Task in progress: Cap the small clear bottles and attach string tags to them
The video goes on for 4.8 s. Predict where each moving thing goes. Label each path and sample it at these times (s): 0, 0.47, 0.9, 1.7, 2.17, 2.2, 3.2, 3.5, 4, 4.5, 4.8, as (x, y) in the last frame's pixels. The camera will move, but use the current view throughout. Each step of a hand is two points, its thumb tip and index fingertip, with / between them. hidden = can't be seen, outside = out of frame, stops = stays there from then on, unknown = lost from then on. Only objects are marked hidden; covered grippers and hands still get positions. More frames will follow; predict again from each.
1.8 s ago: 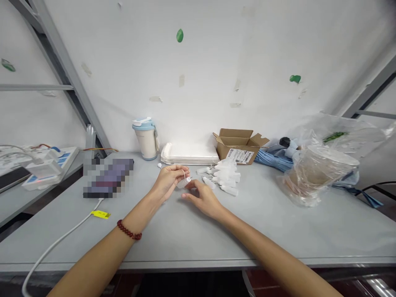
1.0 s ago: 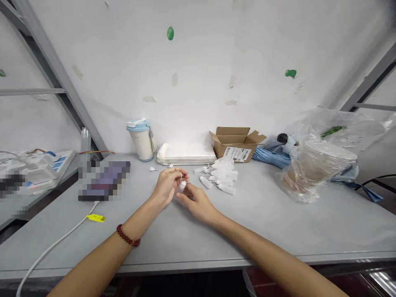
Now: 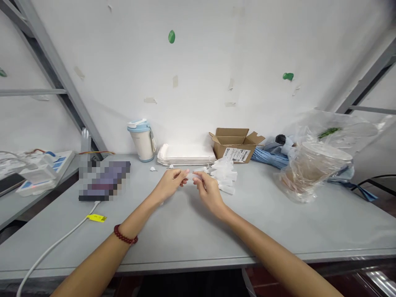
small clear bottle: hidden hidden hidden (163, 195) (163, 195) (163, 195) (178, 193) (186, 190) (185, 190) stops
small white cap: (153, 168) (153, 168) (153, 168) hidden hidden hidden (161, 174) (165, 175) (171, 177) (179, 179) (183, 180)
left hand: (191, 169)/(187, 182) (192, 174)/(191, 179) (191, 172)/(187, 179) (175, 167)/(175, 171) (154, 172)/(162, 166) (154, 173)/(162, 167) (163, 175)/(167, 175) (174, 175)/(173, 175) (181, 174)/(177, 174) (183, 176)/(182, 175) (187, 177)/(189, 175)
right hand: (196, 177)/(191, 175) (195, 172)/(194, 182) (191, 178)/(191, 181) (191, 179)/(194, 186) (204, 175)/(206, 174) (203, 175)/(206, 174) (169, 206)/(171, 199) (178, 197)/(179, 195) (185, 194)/(183, 197) (183, 198)/(178, 196) (187, 199)/(181, 201)

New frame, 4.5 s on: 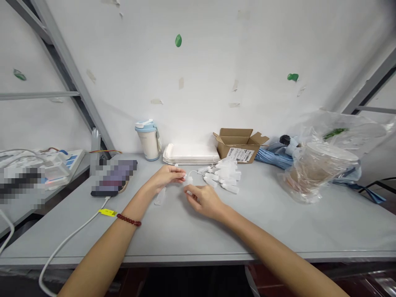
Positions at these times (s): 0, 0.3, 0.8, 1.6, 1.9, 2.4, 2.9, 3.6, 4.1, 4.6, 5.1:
small clear bottle: (189, 188) (189, 186) (191, 185) (194, 182) (194, 180) (194, 181) (194, 181) (196, 182) (195, 178) stops
left hand: (188, 175)/(187, 174) (192, 175)/(193, 174) (190, 175)/(191, 174) (188, 173)/(188, 165) (189, 172)/(190, 163) (190, 172)/(191, 161) (191, 173)/(192, 164) (191, 172)/(192, 161) (193, 170)/(192, 176) (195, 178)/(197, 179) (195, 172)/(189, 183)
right hand: (189, 196)/(184, 194) (192, 197)/(187, 199) (191, 196)/(193, 193) (194, 181)/(199, 181) (195, 178)/(197, 180) (195, 178)/(196, 179) (197, 176)/(197, 180) (196, 178)/(192, 186) (193, 178)/(195, 182) (198, 172)/(198, 184) (196, 175)/(197, 177)

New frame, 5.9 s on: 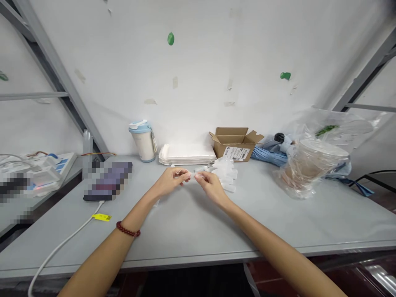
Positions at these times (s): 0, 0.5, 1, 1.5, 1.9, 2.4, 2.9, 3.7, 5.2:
small clear bottle: (154, 201) (154, 201) (154, 201) (154, 201) (156, 197) (182, 187) (196, 169) (189, 177) (193, 177)
small white cap: hidden hidden (172, 166) (170, 169) (170, 169) (170, 170) (183, 175) (185, 171) (187, 175)
left hand: (192, 174)/(190, 180) (194, 175)/(189, 184) (169, 169)/(174, 165) (170, 170)/(175, 170) (168, 170)/(172, 169) (173, 172)/(174, 168) (186, 178)/(186, 174) (185, 170)/(186, 167) (190, 168)/(191, 176)
right hand: (195, 175)/(197, 183) (195, 176)/(203, 184) (207, 171)/(206, 163) (164, 208)/(163, 192) (143, 209)/(159, 192) (177, 195)/(178, 175) (198, 174)/(191, 160) (187, 178)/(184, 174) (191, 177)/(192, 172)

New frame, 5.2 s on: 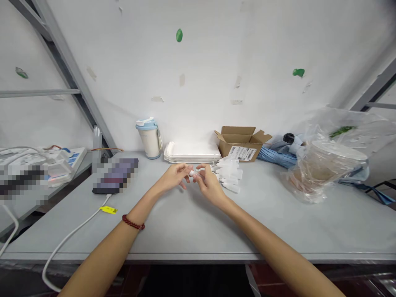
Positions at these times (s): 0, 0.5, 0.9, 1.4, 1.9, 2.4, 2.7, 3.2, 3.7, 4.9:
small clear bottle: (197, 176) (198, 174) (198, 177) (197, 174) (199, 172) (198, 173) (199, 172) (197, 171) (198, 171) (205, 166)
small white cap: (191, 173) (193, 173) (193, 175) (191, 172) (192, 171) (192, 173) (192, 171) (191, 169) (192, 170) (199, 169)
left hand: (194, 166)/(195, 174) (194, 169)/(193, 179) (195, 172)/(192, 182) (193, 169)/(190, 176) (192, 166)/(192, 173) (194, 171)/(193, 175) (193, 166)/(194, 172) (192, 165)/(192, 174) (193, 167)/(192, 176) (192, 172)/(193, 171)
right hand: (195, 175)/(197, 171) (195, 174)/(197, 170) (197, 172)/(199, 171) (197, 170)/(197, 173) (197, 174)/(195, 169) (200, 170)/(202, 181) (201, 169)/(198, 175) (199, 173)/(196, 169) (200, 172)/(196, 169) (214, 156)/(217, 169)

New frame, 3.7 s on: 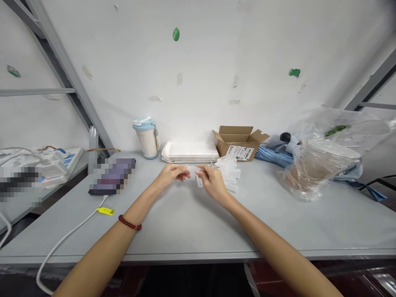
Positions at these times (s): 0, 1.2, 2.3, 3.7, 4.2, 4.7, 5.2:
small clear bottle: (196, 171) (203, 165) (204, 166) (200, 168) stops
right hand: (198, 171)/(194, 168) (212, 155)/(215, 168) (209, 157)/(211, 169) (205, 160)/(207, 172) (203, 165)/(207, 177) (203, 161)/(211, 175) (205, 159)/(215, 171)

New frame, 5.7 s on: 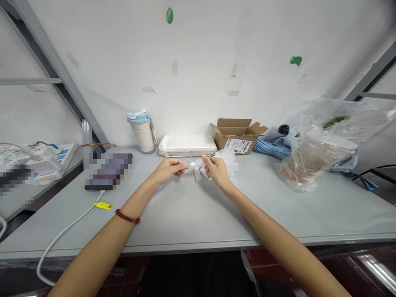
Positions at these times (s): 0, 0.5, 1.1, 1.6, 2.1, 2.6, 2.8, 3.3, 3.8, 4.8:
small clear bottle: (197, 173) (197, 173) (195, 172) (197, 167) (201, 161) (199, 162) stops
left hand: (189, 164)/(186, 171) (186, 161)/(184, 167) (167, 158)/(168, 161) (178, 160)/(181, 161) (187, 161)/(187, 166) (191, 165)/(188, 169) stops
right hand: (202, 154)/(210, 167) (199, 158)/(200, 171) (193, 175)/(197, 172) (196, 165)/(197, 166) (206, 152)/(207, 163) (204, 153)/(206, 165) stops

